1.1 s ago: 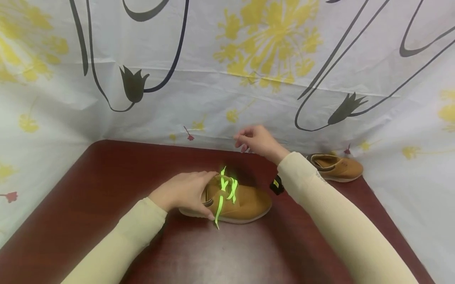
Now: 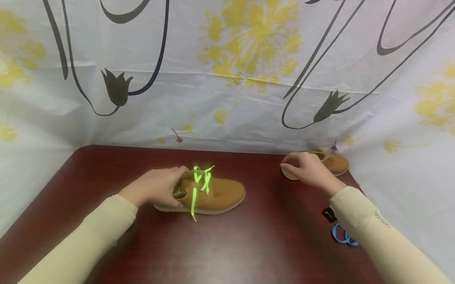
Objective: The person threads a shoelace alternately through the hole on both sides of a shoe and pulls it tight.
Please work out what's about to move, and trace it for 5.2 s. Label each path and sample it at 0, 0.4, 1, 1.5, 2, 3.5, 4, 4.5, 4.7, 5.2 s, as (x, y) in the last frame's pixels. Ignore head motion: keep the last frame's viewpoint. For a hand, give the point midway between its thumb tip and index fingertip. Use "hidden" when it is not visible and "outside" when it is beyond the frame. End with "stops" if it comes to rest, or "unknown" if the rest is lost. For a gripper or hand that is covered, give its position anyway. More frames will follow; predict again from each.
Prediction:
tan shoe with neon green lace: (202, 193) (184, 186) (164, 181) (146, 173) (143, 172) stops
neon green shoelace: (202, 177) (184, 170) (164, 165) (144, 158) stops
tan shoe: (326, 164) (315, 165) (313, 165) (315, 164) (314, 165) (275, 188) (260, 202) (255, 206) (253, 208) (241, 207)
left hand: (189, 192) (171, 183) (149, 178) (132, 170) (120, 161) (237, 190) (250, 200) (247, 206) (243, 206) (225, 204)
right hand: (286, 166) (310, 161) (317, 161) (321, 164) (317, 167) (279, 190) (260, 203) (252, 205) (257, 205) (312, 214)

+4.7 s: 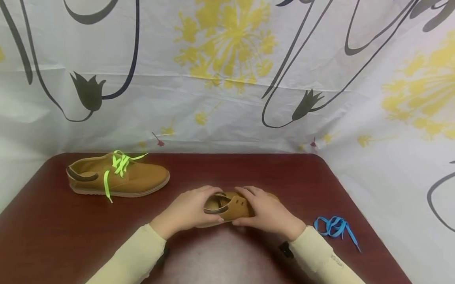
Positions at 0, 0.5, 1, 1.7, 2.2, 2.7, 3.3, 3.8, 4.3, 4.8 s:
tan shoe: (235, 207) (223, 208) (218, 208) stops
blue shoelace: (333, 226) (333, 226) (333, 226) (327, 222) (297, 235) (264, 239) (254, 231) (249, 227) (245, 230) (244, 231)
left hand: (226, 206) (207, 206) (203, 206) (204, 205) (203, 204) (204, 204) (203, 203) (204, 202) (205, 204) (222, 197)
right hand: (240, 205) (293, 209) (357, 227) (343, 225) (316, 235) (284, 234) (277, 218) (253, 217) (239, 213) (235, 210)

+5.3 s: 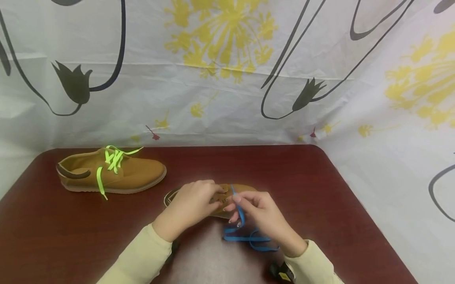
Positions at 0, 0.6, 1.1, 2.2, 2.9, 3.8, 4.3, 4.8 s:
tan shoe: (220, 203) (225, 199) (225, 198) (228, 197) (220, 206) (215, 207) stops
blue shoelace: (245, 236) (236, 238) (235, 239) (232, 239) (227, 238) (223, 232) (227, 223) (226, 204)
left hand: (226, 201) (226, 202) (226, 202) (221, 207) (228, 198) (222, 178) (224, 161) (227, 137)
right hand: (234, 200) (227, 215) (228, 216) (226, 212) (227, 212) (231, 205) (232, 208) (232, 209)

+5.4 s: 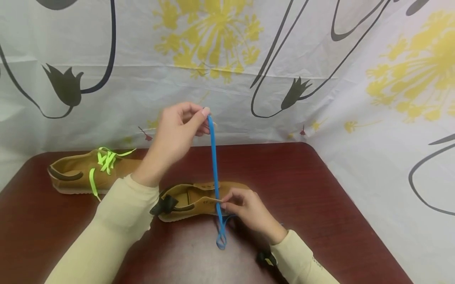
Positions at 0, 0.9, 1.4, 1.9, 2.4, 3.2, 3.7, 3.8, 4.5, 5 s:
blue shoelace: (216, 188) (212, 173) (211, 179) (212, 182) (213, 185) (216, 186) (222, 194) (221, 194) (224, 205) (224, 205)
left hand: (214, 114) (203, 98) (226, 128) (231, 141) (214, 175) (217, 185) (215, 176) stops
right hand: (225, 205) (224, 204) (222, 153) (225, 154) (236, 150) (255, 143) (226, 161) (224, 166) (222, 185) (221, 184)

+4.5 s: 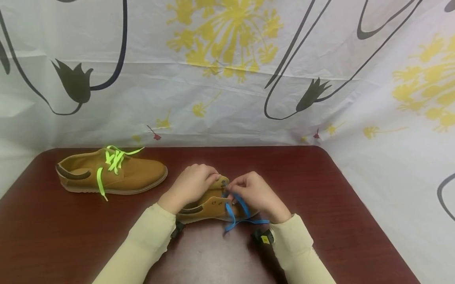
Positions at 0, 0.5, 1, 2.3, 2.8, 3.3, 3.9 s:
blue shoelace: (234, 211) (233, 211) (233, 211) (231, 206) (230, 205) (228, 198) (226, 188)
left hand: (223, 178) (224, 178) (220, 181) (226, 175) (226, 171) (226, 153) (221, 121)
right hand: (232, 190) (231, 189) (229, 189) (237, 181) (232, 185) stops

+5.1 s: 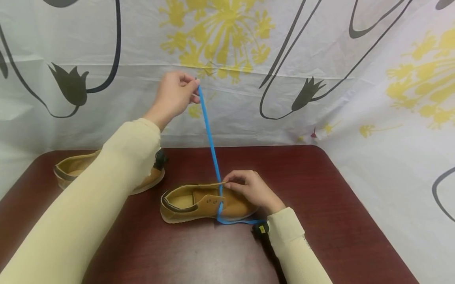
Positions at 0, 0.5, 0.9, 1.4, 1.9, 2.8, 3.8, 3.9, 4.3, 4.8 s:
blue shoelace: hidden (219, 175) (219, 176) (220, 190) (220, 191) (220, 189) (223, 190) (223, 190) (220, 191) (215, 196)

